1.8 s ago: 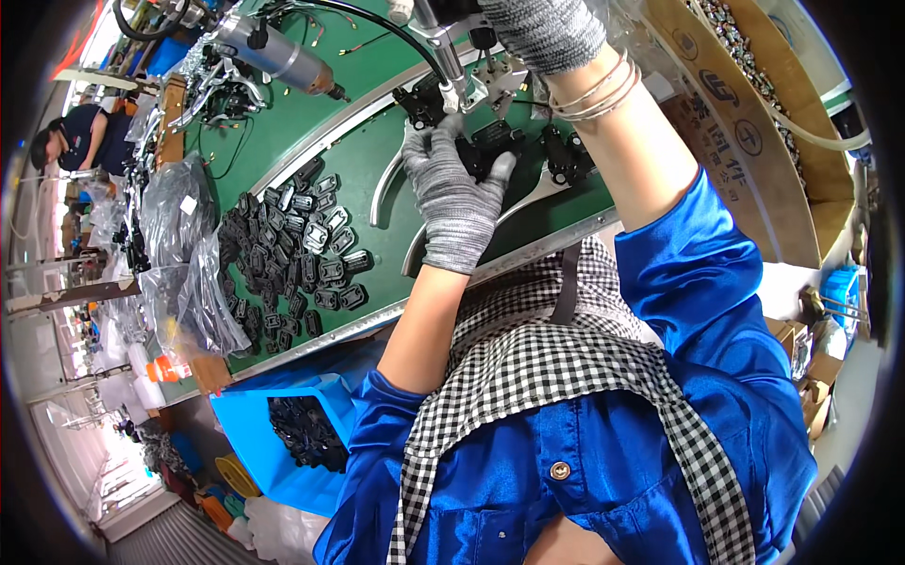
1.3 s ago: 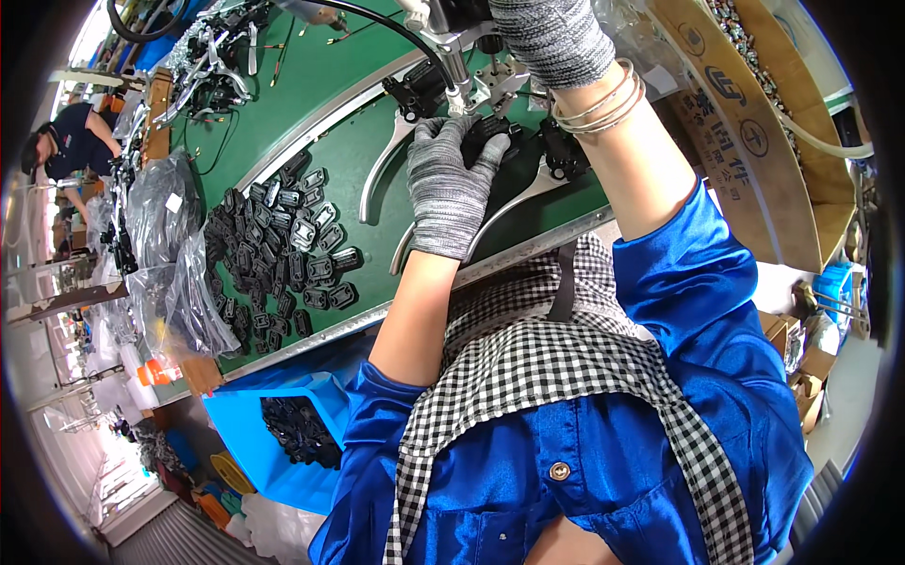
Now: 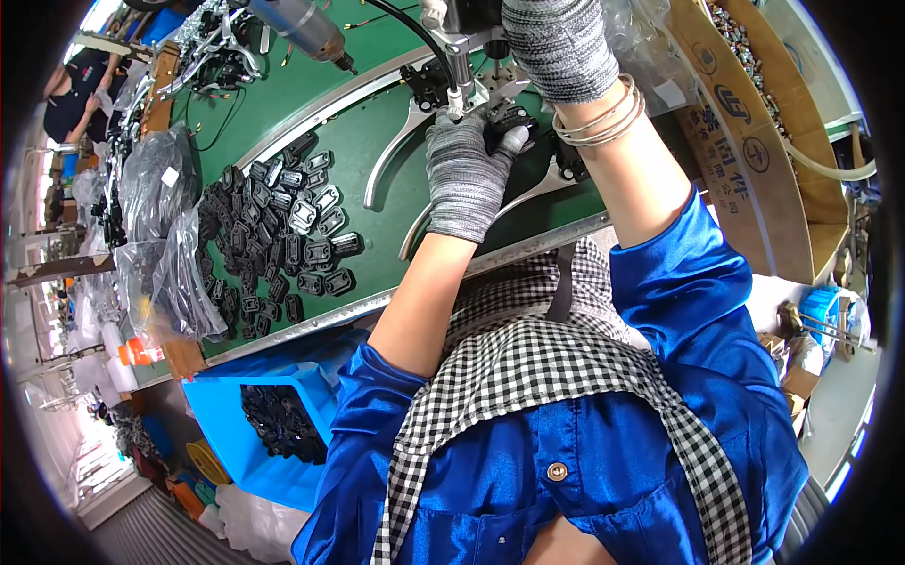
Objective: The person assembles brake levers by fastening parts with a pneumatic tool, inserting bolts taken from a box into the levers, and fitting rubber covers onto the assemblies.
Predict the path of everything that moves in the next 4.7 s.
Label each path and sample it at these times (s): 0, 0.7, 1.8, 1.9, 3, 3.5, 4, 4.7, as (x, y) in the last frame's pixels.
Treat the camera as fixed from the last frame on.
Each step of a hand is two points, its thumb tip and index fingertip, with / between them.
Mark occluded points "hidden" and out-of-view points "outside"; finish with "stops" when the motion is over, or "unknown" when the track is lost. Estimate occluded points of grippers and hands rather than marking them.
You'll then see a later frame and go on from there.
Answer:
black brake lever with silver handle: (495, 133) (497, 131) (515, 141) stops
black brake lever with silver handle: (423, 95) (423, 95) (464, 111) stops
yellow pneumatic screwdriver: (467, 25) (479, 43) outside outside outside (419, 2) (424, 9) outside
left hand: (519, 135)/(482, 110) (510, 133)/(477, 103) (486, 111)/(454, 87) (488, 111)/(456, 89) (496, 109)/(460, 89) (497, 108)/(450, 84) (498, 109)/(455, 85) (487, 108)/(453, 86)

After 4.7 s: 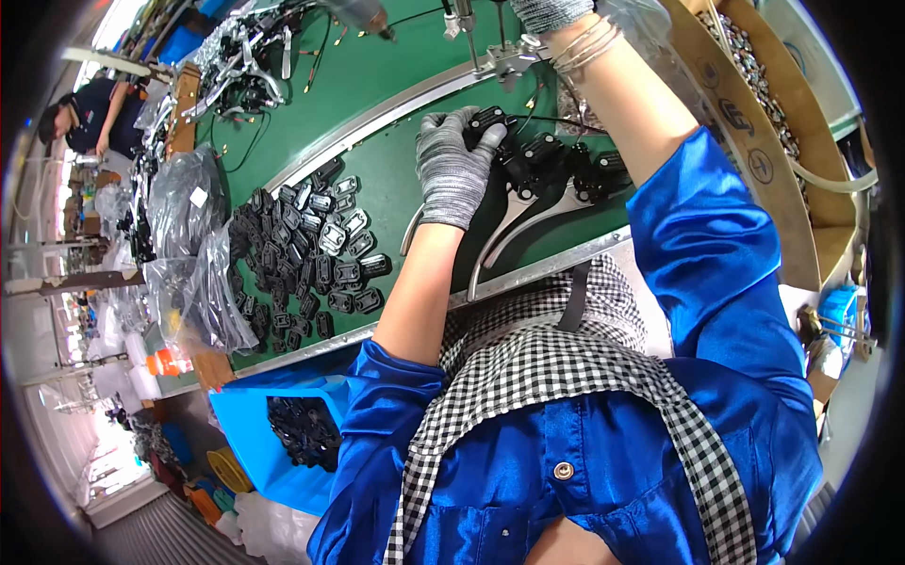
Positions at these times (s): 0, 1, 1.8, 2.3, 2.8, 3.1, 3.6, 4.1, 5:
black brake lever with silver handle: (584, 185) (550, 201) (533, 186) (533, 189) (471, 104) (449, 82) (469, 102) (504, 117) (555, 127)
black brake lever with silver handle: (527, 171) (527, 171) (508, 149) (511, 149) (423, 111) (392, 88) (431, 103) (487, 109) (509, 115)
black brake lever with silver handle: (477, 131) (453, 132) (453, 111) (465, 116) (373, 162) (387, 161) (345, 193) (383, 189) (425, 207)
yellow pneumatic screwdriver: (467, 7) hidden hidden hidden hidden outside stops
left hand: (498, 133)/(466, 112) (495, 255)/(428, 164) (473, 227)/(461, 198) (490, 234)/(479, 194) (468, 189)/(453, 187) (445, 148)/(429, 121) (460, 166)/(444, 150) (488, 180)/(472, 177) (538, 201)/(520, 180)
right hand: outside (564, 207)/(568, 167) (541, 184)/(539, 149) (461, 36)/(446, 27) (536, 59)/(512, 23) (682, 194)/(675, 145) (821, 184)/(818, 178) (763, 181)/(768, 171) (739, 165)/(758, 124)

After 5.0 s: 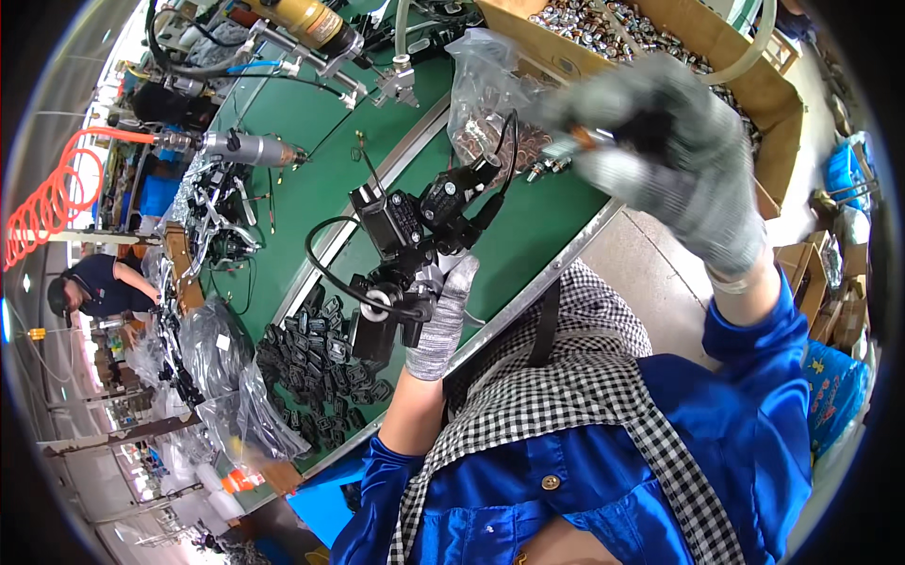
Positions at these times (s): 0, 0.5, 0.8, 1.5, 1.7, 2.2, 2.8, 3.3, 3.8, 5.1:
black brake lever with silver handle: (450, 206) (437, 234) (437, 236) (439, 244) (440, 243) (442, 240) (450, 244) (454, 250) (466, 234) (529, 274)
black brake lever with silver handle: (393, 230) (383, 255) (384, 258) (378, 270) (378, 269) (378, 263) (387, 253) (394, 259) (410, 246) (473, 286)
black brake lever with silver handle: (385, 311) (367, 344) (362, 345) (390, 371) (395, 368) (402, 365) (382, 337) (391, 342) (402, 333) (473, 390)
silver bolt with copper washers: (577, 141) (484, 180) (481, 190) (487, 194) (488, 189) (487, 186) (504, 209) (507, 211) (518, 192) (591, 244)
left hand: (475, 266)/(452, 255) (462, 297)/(449, 280) (457, 303)/(444, 285) (438, 288)/(431, 282) (414, 291)/(417, 284) (414, 294)/(410, 275) (435, 298)/(427, 284) (436, 288)/(429, 280) (457, 286)/(445, 282) (460, 328)/(453, 303)
right hand: (587, 180)/(594, 117) (509, 186)/(491, 154) (509, 194)/(483, 170) (485, 177)/(500, 168) (490, 176)/(494, 176) (506, 172)/(512, 166) (670, 172)/(680, 175) (684, 96)/(675, 80) (719, 62)/(708, 41) (456, 248)/(428, 220)

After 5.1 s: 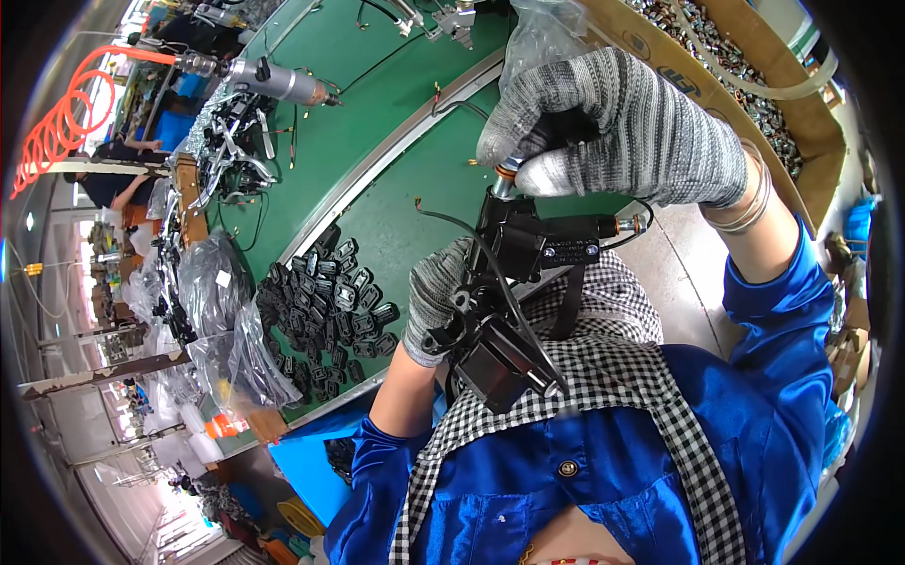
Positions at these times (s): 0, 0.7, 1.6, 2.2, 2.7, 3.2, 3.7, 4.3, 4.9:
black brake lever with silver handle: (563, 244) (569, 255) (566, 270) (554, 254) (518, 247) (518, 243) (513, 229) (525, 196) (474, 119)
black brake lever with silver handle: (503, 247) (510, 255) (503, 253) (496, 244) (461, 237) (460, 229) (454, 214) (464, 194) (421, 131)
black brake lever with silver handle: (488, 356) (486, 357) (456, 353) (470, 338) (426, 329) (423, 321) (421, 299) (447, 255) (456, 180)
silver bolt with copper washers: (629, 225) (632, 245) (634, 270) (614, 248) (577, 248) (569, 243) (570, 223) (572, 181) (533, 153)
silver bolt with copper washers: (506, 175) (518, 186) (525, 180) (522, 168) (551, 164) (466, 169) (457, 156) (458, 138) (396, 82)
left hand: (483, 289)/(480, 262) (496, 303)/(488, 260) (479, 290)/(485, 261) (482, 282)/(481, 254) (473, 253)/(468, 223) (480, 241)/(478, 219) (478, 255)/(478, 240) (476, 254)/(482, 238) (440, 216)/(416, 184)
right hand: (527, 191)/(498, 157) (518, 183)/(519, 144) (544, 186)/(524, 153) (522, 138)/(533, 132) (569, 163)/(559, 154) (781, 132)/(782, 137) (734, 133)/(726, 126) (817, 124)/(814, 114) (532, 159)/(517, 119)

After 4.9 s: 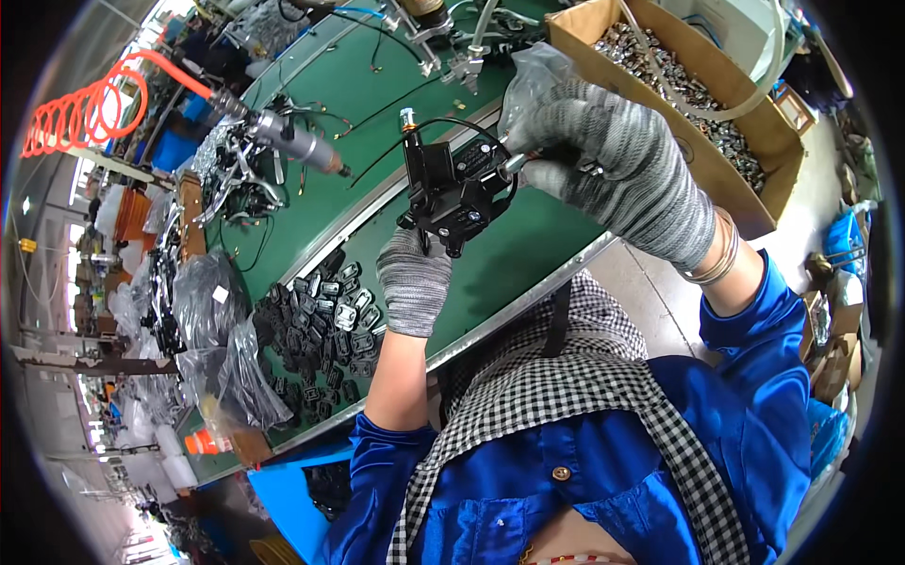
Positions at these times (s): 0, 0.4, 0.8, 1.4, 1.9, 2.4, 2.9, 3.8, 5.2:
black brake lever with silver handle: (474, 158) (459, 172) (444, 172) (447, 182) (463, 182) hidden hidden hidden hidden
black brake lever with silver handle: (427, 167) (416, 186) (406, 189) (411, 193) (426, 195) hidden hidden hidden hidden
black brake lever with silver handle: (455, 212) (442, 226) (445, 229) (454, 234) (466, 231) (263, 410) (173, 185) (226, 153) hidden
silver bolt with copper washers: (525, 189) (498, 170) (469, 151) (466, 164) (487, 166) hidden hidden hidden hidden
silver bolt with copper washers: (409, 120) (396, 139) (381, 138) (389, 143) (406, 144) (231, 208) hidden hidden hidden
silver bolt with copper washers: (513, 164) (491, 179) (496, 181) (505, 186) (513, 191) (233, 475) hidden hidden hidden
left hand: (440, 244)/(420, 215) (432, 256)/(415, 238) (417, 245)/(401, 239) (418, 251)/(398, 245) (431, 255)/(415, 245) (315, 333)/(306, 326) (203, 193)/(199, 206) (244, 153)/(222, 163) (465, 41)/(444, 17)
right hand: (532, 170)/(522, 138) (515, 186)/(490, 164) (500, 180)/(508, 159) (517, 181)/(518, 182) (521, 177)/(524, 181) (552, 217)/(566, 225) (542, 246)/(558, 247) (551, 249)/(566, 253) (525, 285)/(529, 271)

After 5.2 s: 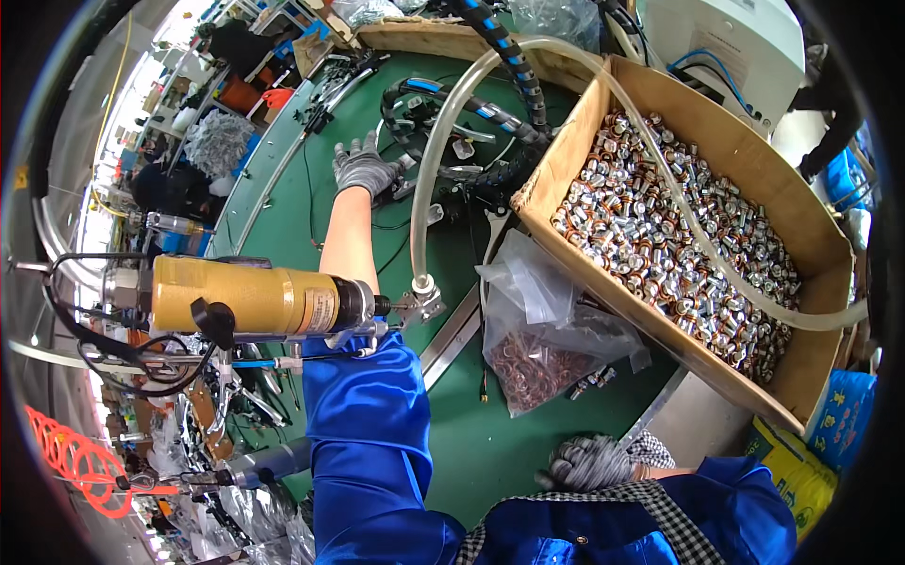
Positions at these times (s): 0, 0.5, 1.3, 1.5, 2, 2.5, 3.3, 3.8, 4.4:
brake lever with open reservoir: hidden (464, 145) (405, 273) (401, 314) (379, 443) (445, 447) (477, 454) (487, 470) (487, 470)
brake lever with open reservoir: hidden hidden (390, 315) (386, 341) (380, 362) (371, 396) (408, 422) (458, 429) (458, 429)
brake lever with open reservoir: hidden hidden (428, 289) (422, 322) (385, 323) (385, 323) (385, 323) (390, 323) (380, 350)
left hand: (408, 165)/(373, 135) (452, 143)/(445, 110) (398, 271)/(382, 254) (393, 304)/(367, 299) (319, 475)/(344, 437) (459, 485)/(469, 466) (396, 460)/(390, 451) (393, 328)/(377, 316) (365, 333)/(376, 326)
right hand: (545, 482)/(548, 464) (546, 481)/(548, 463) (545, 462)/(561, 451) (545, 457)/(559, 450) (527, 449)/(536, 431) (471, 428)/(442, 407) (503, 425)/(482, 411) (533, 448)/(529, 425) (538, 440)/(533, 429)

